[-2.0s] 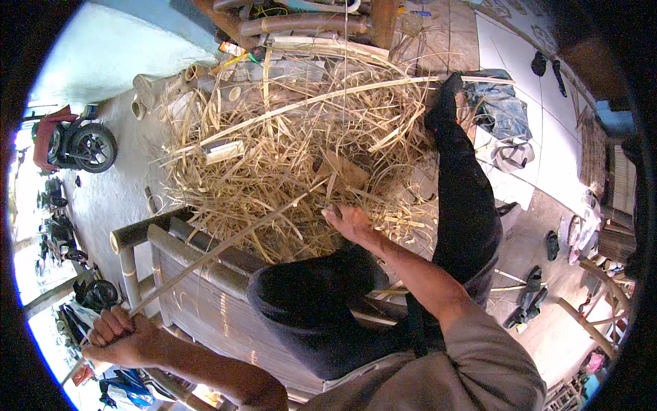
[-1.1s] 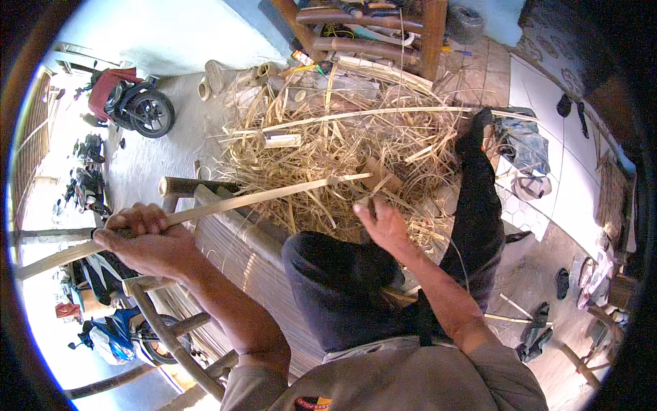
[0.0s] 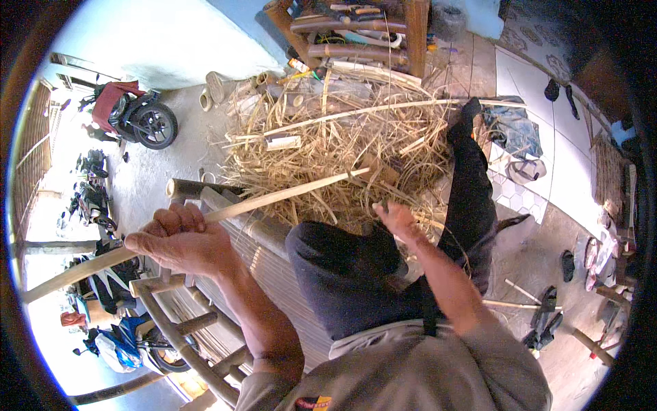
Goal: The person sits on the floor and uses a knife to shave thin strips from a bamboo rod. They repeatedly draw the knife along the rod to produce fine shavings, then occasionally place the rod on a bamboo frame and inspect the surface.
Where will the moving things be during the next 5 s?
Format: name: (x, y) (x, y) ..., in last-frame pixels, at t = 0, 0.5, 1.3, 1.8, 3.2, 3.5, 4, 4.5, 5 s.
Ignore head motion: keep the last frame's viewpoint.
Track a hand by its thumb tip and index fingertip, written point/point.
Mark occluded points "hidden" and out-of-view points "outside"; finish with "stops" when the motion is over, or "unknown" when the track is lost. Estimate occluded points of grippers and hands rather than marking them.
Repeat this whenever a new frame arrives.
long flat bamboo strip: (211, 217) (259, 173) (242, 174) (263, 169) (265, 173) (265, 178) (272, 181) (271, 185) (266, 192)
long-bladed knife: (372, 193) (296, 198) (346, 190) (294, 185) (322, 188) (353, 175) (327, 183) (353, 177) (359, 175)
left hand: (122, 244)/(165, 239) (168, 164)/(209, 176) (143, 175)/(179, 180) (211, 162)/(234, 152) (186, 173)/(208, 166) (180, 178)/(202, 168) (172, 185)/(198, 175) (169, 189)/(192, 182) (160, 195)/(178, 185)
right hand: (368, 206)/(382, 208) (319, 223)/(328, 214) (352, 205)/(361, 204) (325, 203)/(335, 197) (336, 193)/(347, 196) (350, 192)/(363, 189) (354, 197)/(363, 198) (357, 193)/(365, 194) (367, 186)/(379, 192)

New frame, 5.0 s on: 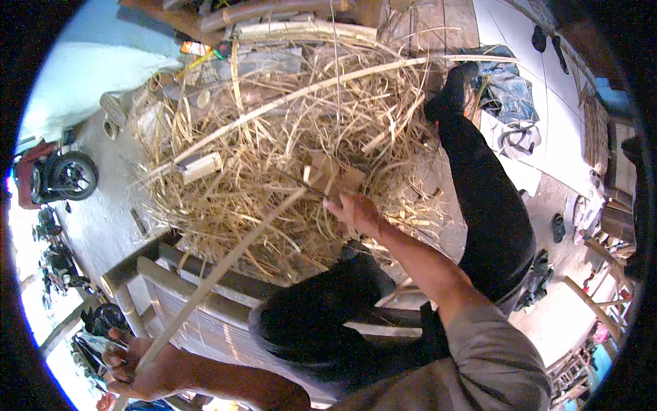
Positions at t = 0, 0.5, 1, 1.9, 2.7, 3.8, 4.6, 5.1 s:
long flat bamboo strip: (200, 293) (205, 289) (201, 286) (184, 295) (187, 298) (163, 302) (161, 380) outside
long-bladed knife: (311, 189) (317, 197) (336, 195) (316, 200) (296, 216) (338, 192) (379, 205) (292, 406)
left hand: (112, 386)/(115, 365) (112, 384)/(116, 366) (102, 370)/(119, 362) (104, 374)/(122, 359) (110, 383)/(127, 361) (109, 360)/(130, 339) outside unknown
right hand: (326, 206)/(342, 204) (326, 207)/(340, 203) (349, 209)/(361, 201) (328, 220)/(339, 212) (311, 234)/(330, 226) (355, 207)/(366, 203) (382, 226)/(380, 231) outside/(335, 391)

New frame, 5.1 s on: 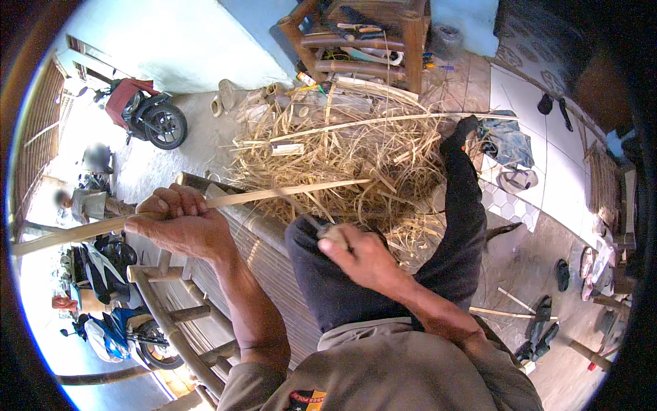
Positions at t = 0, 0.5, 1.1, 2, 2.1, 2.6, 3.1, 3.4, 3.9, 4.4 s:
long flat bamboo strip: (214, 203) (141, 219) (229, 190) (242, 194) (245, 201) (263, 214) (254, 205) (202, 206) (153, 275) (233, 310)
long-bladed knife: (306, 214) (327, 209) (362, 201) (438, 164) (442, 159) (440, 163) (404, 153) (358, 202) (333, 220) (274, 238)
left hand: (121, 225)/(164, 208) (129, 233)/(175, 211) (138, 205)/(186, 189) (112, 215)/(125, 216) (120, 217)/(129, 221) (147, 215)/(150, 216) (199, 207)/(225, 183) (187, 212)/(207, 197) (141, 265)/(155, 269) (266, 341)/(281, 345)
right hand: (327, 247)/(334, 236) (336, 226)/(347, 228) (355, 216)/(366, 219) (426, 199)/(430, 202) (430, 194)/(439, 194) (436, 198)/(451, 193) (409, 207)/(420, 208) (375, 245)/(386, 239) (353, 251)/(363, 248) (293, 256)/(304, 254)

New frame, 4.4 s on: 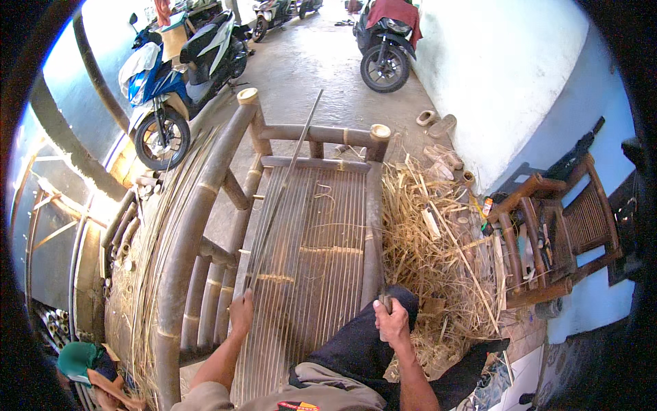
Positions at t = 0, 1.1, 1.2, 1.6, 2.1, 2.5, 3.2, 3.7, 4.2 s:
long flat bamboo strip: (262, 238) (245, 266) (244, 267) (245, 255) (251, 247) (235, 269) (240, 281) (241, 283) (247, 288)
long-bladed knife: (383, 275) (367, 274) stops
left hand: (250, 291)/(249, 302) (233, 359)/(238, 373) (234, 358)/(239, 372) (244, 338)/(233, 340) (253, 256)/(244, 251) (233, 280)/(231, 285) (242, 294)/(243, 301) (246, 295)/(247, 304) (245, 295)/(247, 304)
right hand: (377, 303)/(380, 309) (367, 298)/(369, 306) stops

